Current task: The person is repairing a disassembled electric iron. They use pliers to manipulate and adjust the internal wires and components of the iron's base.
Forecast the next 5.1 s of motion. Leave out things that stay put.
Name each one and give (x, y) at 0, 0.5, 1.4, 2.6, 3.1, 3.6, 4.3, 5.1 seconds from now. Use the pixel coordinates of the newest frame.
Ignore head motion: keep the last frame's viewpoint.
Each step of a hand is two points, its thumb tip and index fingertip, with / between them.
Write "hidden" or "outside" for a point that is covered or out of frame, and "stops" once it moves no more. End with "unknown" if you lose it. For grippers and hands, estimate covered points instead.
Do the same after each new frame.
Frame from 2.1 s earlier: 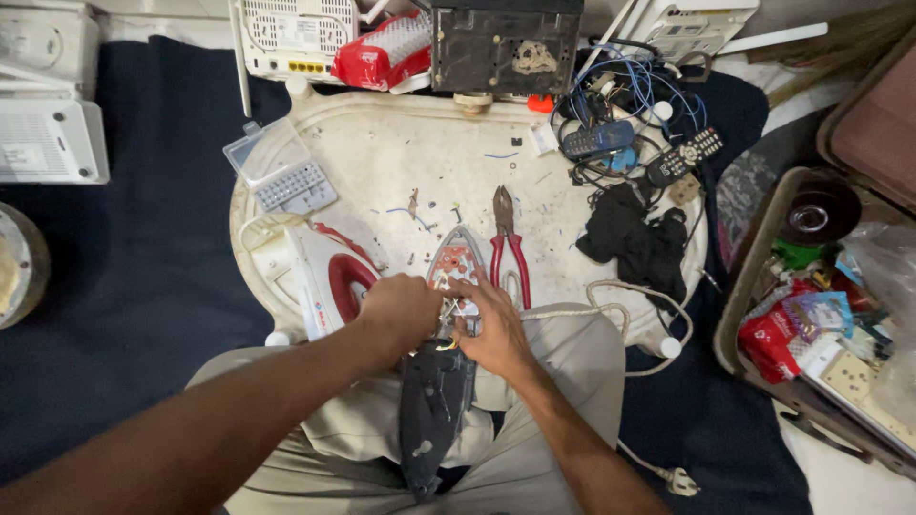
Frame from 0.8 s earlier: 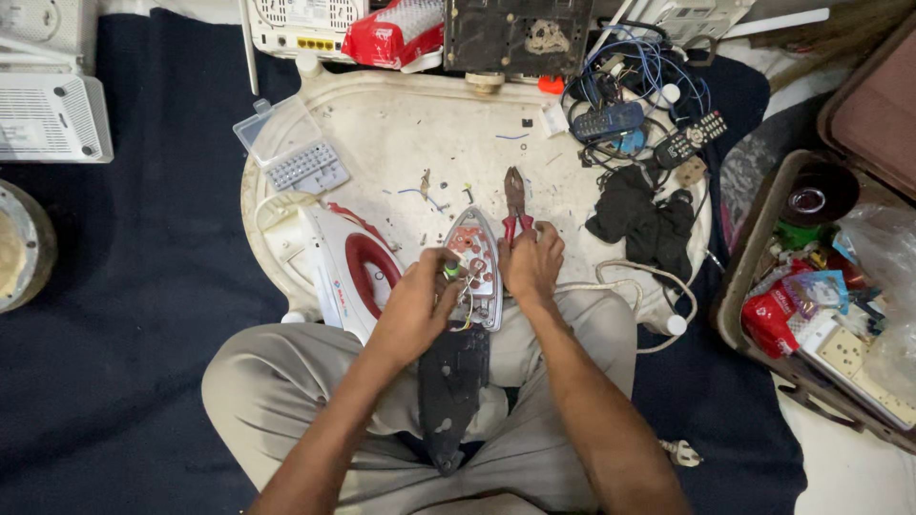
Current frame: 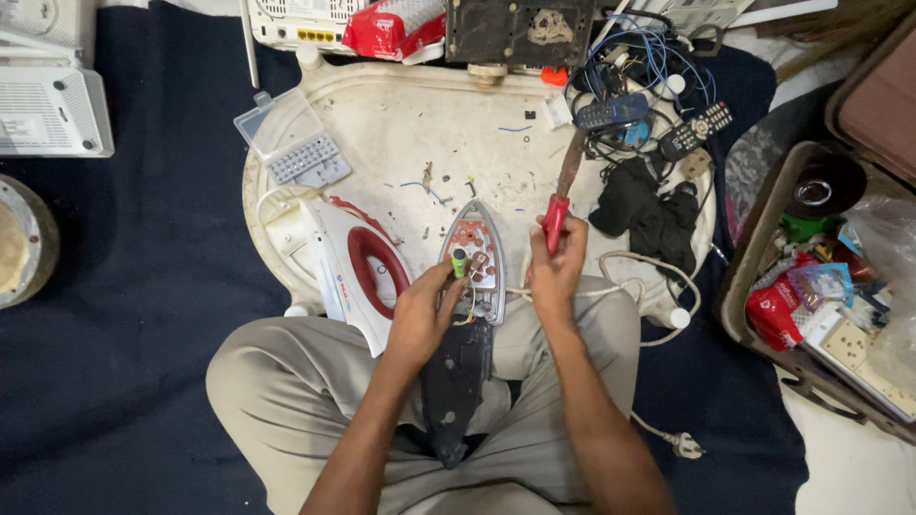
red-handled pliers: (561, 197) (484, 250) (481, 264) (488, 371) (455, 353) (444, 347) (434, 324) (427, 326)
green screwdriver: (459, 265) (462, 263) (454, 269) (440, 265) (450, 261) stops
left hand: (463, 282)/(456, 260) (462, 283)/(455, 261) (456, 287)/(447, 264) (453, 282)/(437, 229) (450, 265)/(460, 234) (448, 263)/(460, 235) (453, 267)/(460, 244) (445, 267)/(453, 245)
right hand: (535, 228)/(553, 220) (523, 292)/(511, 238) (533, 320)/(511, 238) (487, 415)/(467, 378) (454, 405)/(437, 360) (440, 401)/(426, 345) (402, 327)/(379, 314) (406, 343)/(393, 332)

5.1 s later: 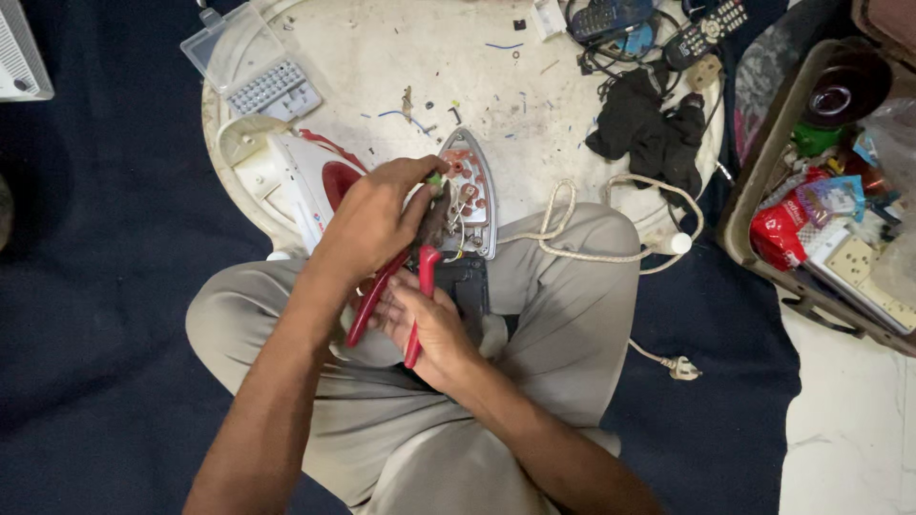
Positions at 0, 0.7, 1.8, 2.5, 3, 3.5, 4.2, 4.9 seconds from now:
red-handled pliers: (415, 260) (420, 263) (436, 270) (450, 276) (415, 278) (413, 276) (442, 274) (428, 274)
left hand: (429, 194)/(437, 167) (438, 195)/(442, 171) (426, 113)/(434, 107) (485, 140)/(488, 147) (486, 129)/(501, 145) (450, 120)/(463, 132) (397, 122)/(403, 119) (504, 133)/(514, 135)
right hand: (394, 279)/(380, 268) (400, 270)/(391, 281) (422, 285)/(413, 295) (446, 287)/(424, 300) (391, 274)/(366, 261) (394, 273)/(367, 270) (433, 279)/(423, 298) (406, 270)/(378, 251)

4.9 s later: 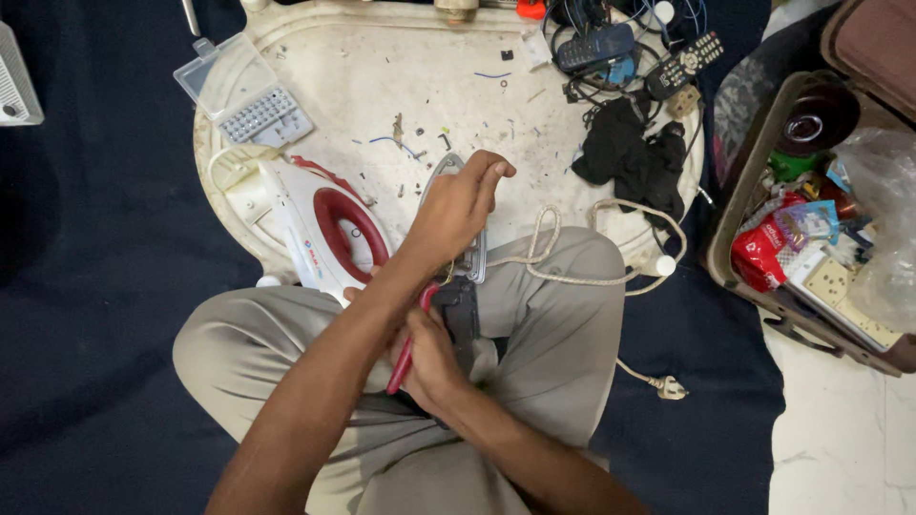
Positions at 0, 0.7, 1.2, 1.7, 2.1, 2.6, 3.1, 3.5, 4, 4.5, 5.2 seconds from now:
red-handled pliers: (425, 300) (438, 298) (475, 286) (454, 292) (414, 292) (414, 295) (424, 298) (461, 294) (436, 298) (419, 296) (410, 301)
left hand: (499, 166)/(508, 167) (443, 152)/(442, 146) (456, 181)/(436, 156) (439, 230)/(437, 207) (431, 234)/(427, 222) (428, 243)/(423, 220) (433, 254)/(411, 235) (443, 238)/(408, 248) (443, 222)/(428, 202) (449, 240)/(435, 203) (456, 237)/(431, 202)
right hand: (403, 297)/(375, 278) (426, 299)/(406, 311) (482, 294)/(471, 316) (451, 309)/(416, 301) (396, 305)/(382, 286) (400, 306)/(388, 284) (408, 307)/(402, 311) (462, 307)/(452, 319) (426, 307)/(400, 302) (401, 309)/(389, 286) (385, 303)/(370, 296)

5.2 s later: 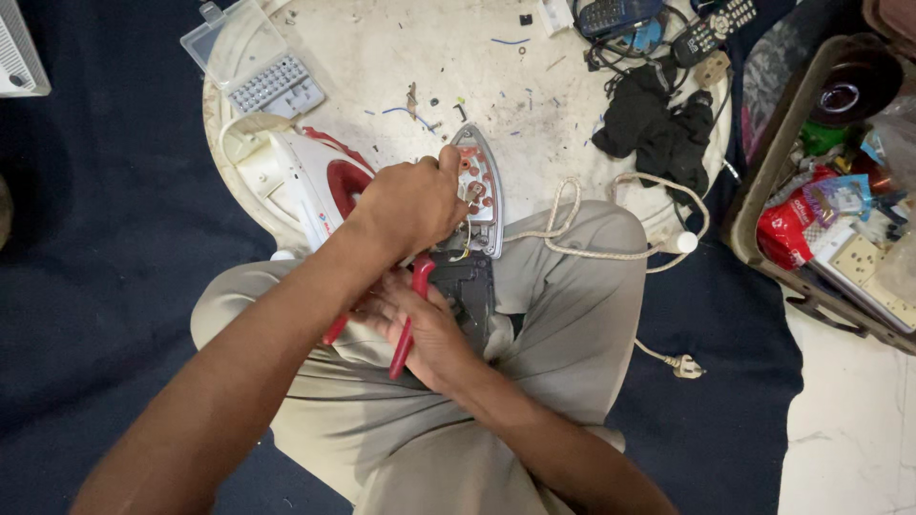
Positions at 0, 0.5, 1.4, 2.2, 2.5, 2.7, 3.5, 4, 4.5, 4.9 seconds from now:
red-handled pliers: (415, 275) (429, 276) (419, 273) (404, 267) (429, 267) (448, 264) (432, 269) (420, 270) (455, 260) (428, 272)
left hand: (463, 208)/(436, 171) (458, 198)/(419, 174) (385, 233)/(426, 185) (424, 200)/(427, 185) (411, 211)/(422, 190) (419, 209)/(418, 192) (431, 207)/(427, 198) (395, 227)/(414, 209) (390, 225)/(406, 213) (400, 224)/(407, 205)
right hand: (390, 276)/(374, 269) (421, 285)/(398, 291) (404, 293)/(385, 266) (388, 258)/(373, 267) (418, 269)/(406, 280) (440, 274)/(425, 287) (419, 282)/(396, 266) (404, 281)/(395, 274) (457, 281)/(440, 281) (423, 287)/(391, 282)

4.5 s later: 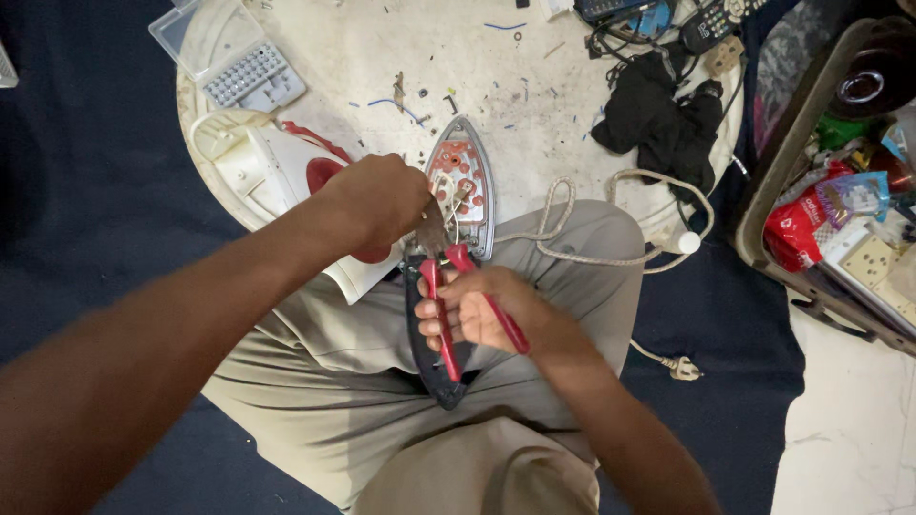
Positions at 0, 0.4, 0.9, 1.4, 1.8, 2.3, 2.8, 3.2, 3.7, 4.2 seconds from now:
red-handled pliers: (445, 266) (416, 278) (402, 283) (409, 287) (455, 279) (404, 280) (392, 278) (400, 275) stops
left hand: (376, 227)/(393, 214) (386, 225)/(395, 205) (395, 225)/(412, 198) (396, 228)/(387, 220) (396, 233)/(401, 226) (412, 229)/(411, 209) (418, 227)/(412, 210) (409, 233)/(417, 198) (411, 238)/(415, 186) (432, 211)/(425, 178)
right hand: (447, 289)/(429, 287) (411, 295)/(377, 287) (387, 299)/(367, 276) (403, 318)/(384, 298) (470, 307)/(433, 302) (388, 301)/(368, 267) (373, 289)/(363, 267) (387, 288)/(377, 261) (385, 290)/(374, 261) (382, 284)/(367, 272)

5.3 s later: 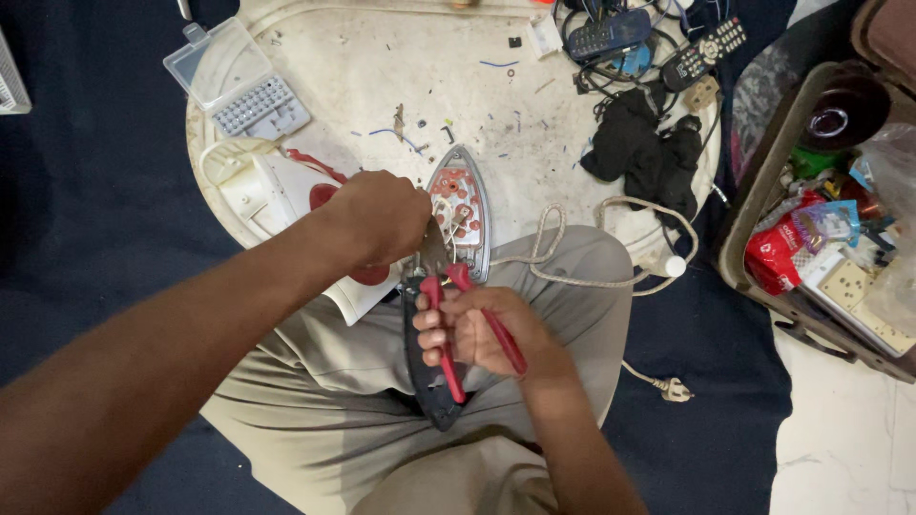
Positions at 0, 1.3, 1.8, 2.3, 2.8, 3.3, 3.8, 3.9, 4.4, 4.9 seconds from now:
red-handled pliers: (445, 283) (428, 289) (450, 283) (412, 287) (396, 282) (414, 286) (441, 278) (432, 284) (412, 287) (393, 286)
left hand: (400, 236)/(394, 234) (431, 219)/(417, 226) (384, 251)/(416, 205) (398, 237)/(420, 206) (428, 216)/(424, 204) (416, 226)/(412, 223) (422, 219)/(416, 216) (424, 225)/(415, 219) (436, 227)/(431, 215) (424, 224)/(419, 214)
right hand: (446, 299)/(423, 299) (419, 307)/(405, 305) (451, 297)/(431, 303) (399, 299)/(382, 266) (381, 274)/(368, 276) (402, 300)/(388, 295) (444, 285)/(407, 291) (428, 296)/(395, 285) (395, 288)/(383, 279) (377, 279)/(371, 275)

